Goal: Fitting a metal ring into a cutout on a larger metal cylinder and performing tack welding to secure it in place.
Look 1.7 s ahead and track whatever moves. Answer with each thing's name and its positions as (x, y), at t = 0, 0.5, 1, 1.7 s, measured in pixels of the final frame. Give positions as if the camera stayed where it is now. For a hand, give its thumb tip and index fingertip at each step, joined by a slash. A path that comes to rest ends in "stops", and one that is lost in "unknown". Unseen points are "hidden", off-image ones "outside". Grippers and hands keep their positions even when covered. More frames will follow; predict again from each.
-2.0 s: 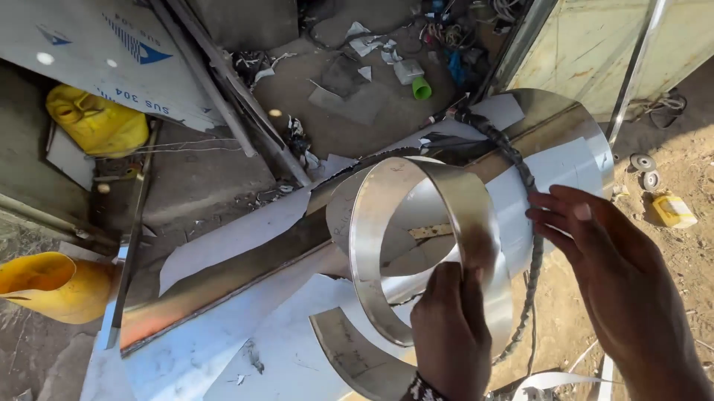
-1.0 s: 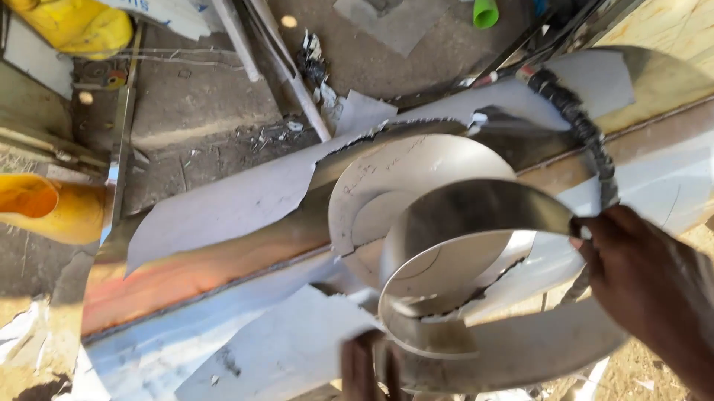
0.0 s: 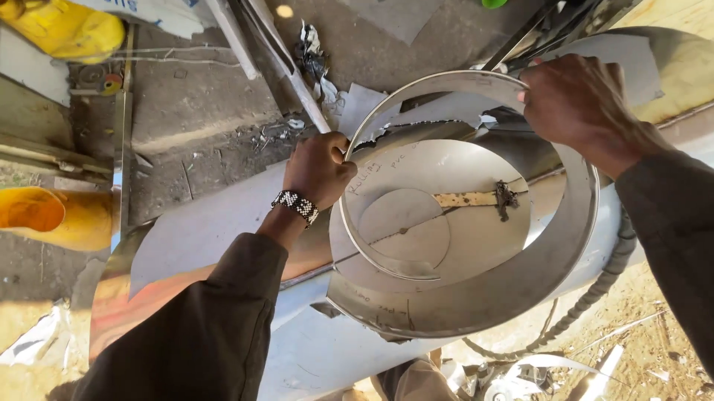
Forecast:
curled stainless steel ring: (463, 204) (462, 210) (471, 215) (447, 210)
left hand: (345, 170)/(348, 158) (392, 312)/(402, 290) (406, 334)/(398, 337) (402, 327)/(407, 327)
right hand: (541, 100)/(550, 109) (540, 117)/(523, 118) (543, 121)/(552, 113) (495, 112)/(511, 109)

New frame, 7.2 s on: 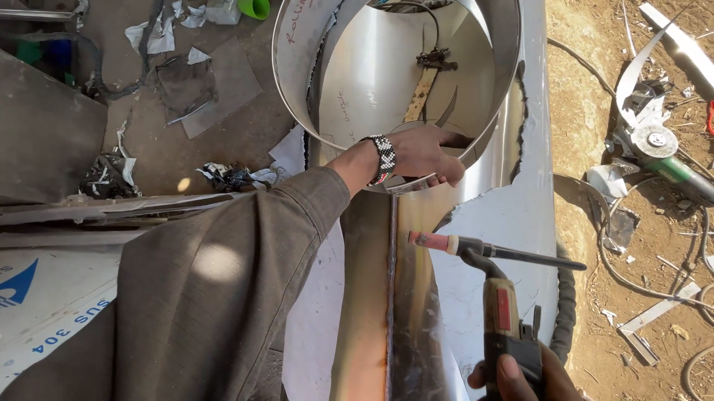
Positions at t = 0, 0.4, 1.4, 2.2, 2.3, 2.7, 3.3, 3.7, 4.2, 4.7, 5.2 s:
curled stainless steel ring: (396, 72) (391, 83) (390, 92) (386, 94) (385, 93) (376, 93) (371, 93) (375, 95) (371, 101) (373, 99) (371, 109)
TIG welding torch with wrapped cable: hidden (470, 274) (451, 280) (440, 264) (436, 263) (423, 266) (406, 268) (396, 270) (397, 273) (403, 272) (393, 275)
left hand: (457, 180)/(458, 171) (451, 186)/(462, 173) (447, 185)/(440, 179) (442, 185)/(433, 175) (442, 183)/(433, 175) (437, 183)/(425, 174) (433, 181)/(423, 176) (435, 183)/(444, 181) (438, 184)/(426, 176) (437, 183)/(436, 182) (442, 184)/(431, 182)

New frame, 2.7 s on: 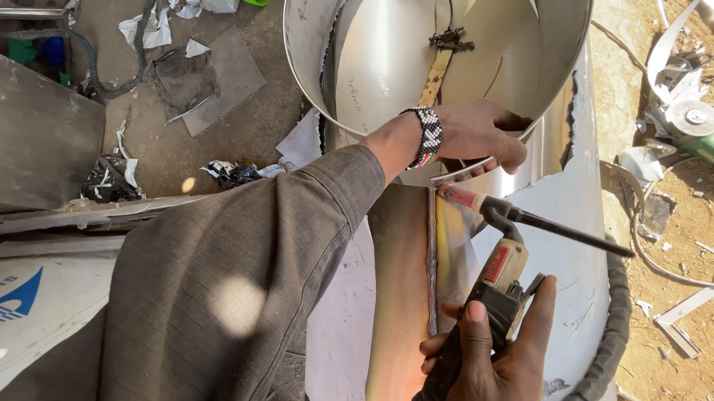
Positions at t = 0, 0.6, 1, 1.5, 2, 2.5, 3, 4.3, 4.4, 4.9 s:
curled stainless steel ring: (437, 53) (428, 54) (430, 59) (427, 66) (429, 64) (427, 76) (425, 76) stops
TIG welding torch with wrapped cable: (502, 267) (480, 271) (465, 273) (468, 276) (475, 275) (461, 279) (466, 279) (457, 279) (457, 281) (469, 281)
left hand: (517, 164)/(497, 154) (512, 162)/(494, 156) (514, 165)/(514, 163) (515, 166)/(495, 157) (515, 165)/(505, 164) (520, 166)/(502, 165) (521, 165)/(503, 167) (520, 167)/(505, 165) (519, 166)/(504, 165) (515, 164)/(497, 161)
right hand: (446, 297)/(458, 281) (415, 292)/(438, 277) (393, 290)/(424, 276) (408, 295)/(443, 280) (416, 297)/(457, 282) (402, 294)/(449, 281) (417, 299)/(469, 285) (409, 305)/(476, 291) (410, 304)/(479, 290) (425, 305)/(503, 290)

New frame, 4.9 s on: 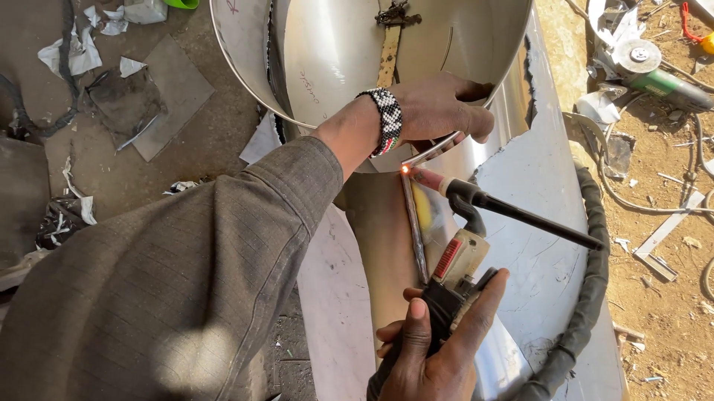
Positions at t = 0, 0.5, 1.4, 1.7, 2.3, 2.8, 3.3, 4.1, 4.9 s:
curled stainless steel ring: (370, 47) (377, 43) outside outside outside outside outside outside outside
TIG welding torch with wrapped cable: (460, 261) (494, 255) (694, 199) (678, 197) (633, 192) (620, 190) (606, 188) (612, 186) (606, 184)
left hand: (485, 130)/(466, 130) (491, 129)/(484, 117) (531, 76)/(505, 79) (566, 81)/(553, 86) (550, 88)/(528, 79) (541, 81)/(522, 77) (551, 86)/(527, 97) (543, 91)/(526, 112) (544, 87)/(520, 109)
right hand: (419, 296)/(496, 263) (468, 299)/(553, 266) (704, 243)/outside (693, 241)/outside (645, 244)/(678, 189) (632, 243)/(661, 186) (618, 237)/(648, 183) (611, 233)/(647, 184) (594, 226)/(631, 180)

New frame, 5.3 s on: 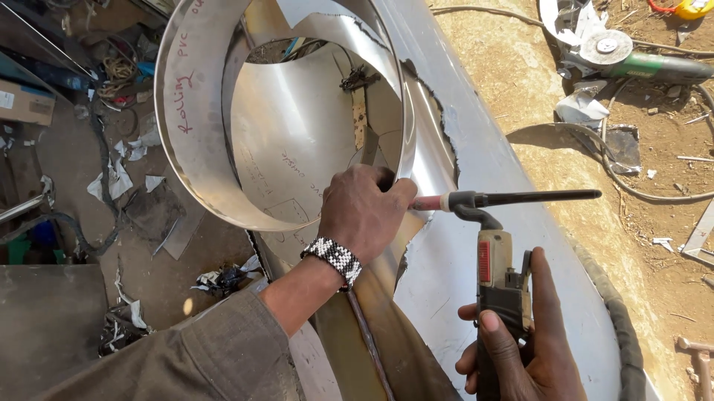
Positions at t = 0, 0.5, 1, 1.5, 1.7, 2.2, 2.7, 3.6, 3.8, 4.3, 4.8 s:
curled stainless steel ring: (284, 109) (289, 92) (289, 109) (282, 102) (273, 112) (256, 122) (259, 102) (269, 40) (274, 47) (299, 81) (297, 109)
TIG welding torch with wrapped cable: (494, 261) (518, 253) (519, 258) (514, 249) (509, 252) (562, 172) (461, 35) (409, 1) outside outside outside
left hand: (403, 190)/(390, 216) (401, 187)/(382, 209) outside/(378, 43) outside outside/(358, 17) (346, 7)/(345, 40) outside/(346, 0) outside outside (183, 143)/(179, 141) (211, 196)/(213, 181)
right hand: (488, 308)/(533, 252) (506, 297)/(541, 250) (500, 295)/(519, 258) (511, 288)/(521, 249) (512, 290)/(519, 253) (552, 236)/(545, 213) (411, 112)/(445, 92) (365, 44)/(433, 13) (373, 30)/(433, 4) (377, 27)/outside (358, 30)/outside

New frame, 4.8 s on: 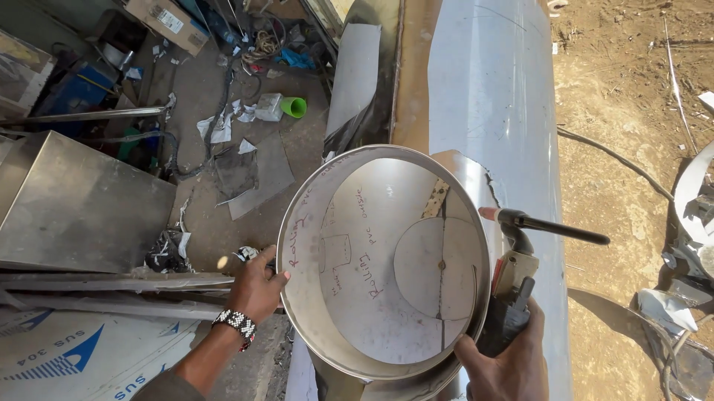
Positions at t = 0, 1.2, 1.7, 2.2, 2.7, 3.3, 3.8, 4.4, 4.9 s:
curled stainless steel ring: (384, 265) (397, 261) (417, 263) (436, 263) (443, 261) (448, 262) (455, 277) (466, 278) (473, 272)
TIG welding torch with wrapped cable: (515, 275) (526, 283) (682, 349) (691, 368) (696, 376) (666, 375) (586, 393) (608, 375) (625, 338)
left hand: (287, 268)/(294, 252) (473, 245)/(493, 261) (491, 199)/(463, 201) (532, 215)/(506, 206) (520, 237)/(503, 245) (502, 212)/(484, 198) (532, 252)/(512, 240) (535, 257)/(516, 246) (530, 247)/(511, 257)
right hand: (456, 306)/(508, 257) (481, 321)/(509, 283) (614, 385)/(629, 338) outside/(680, 357) outside/(662, 358) outside/(637, 358) outside/(609, 377) outside/(629, 363) (658, 391)/(647, 323)

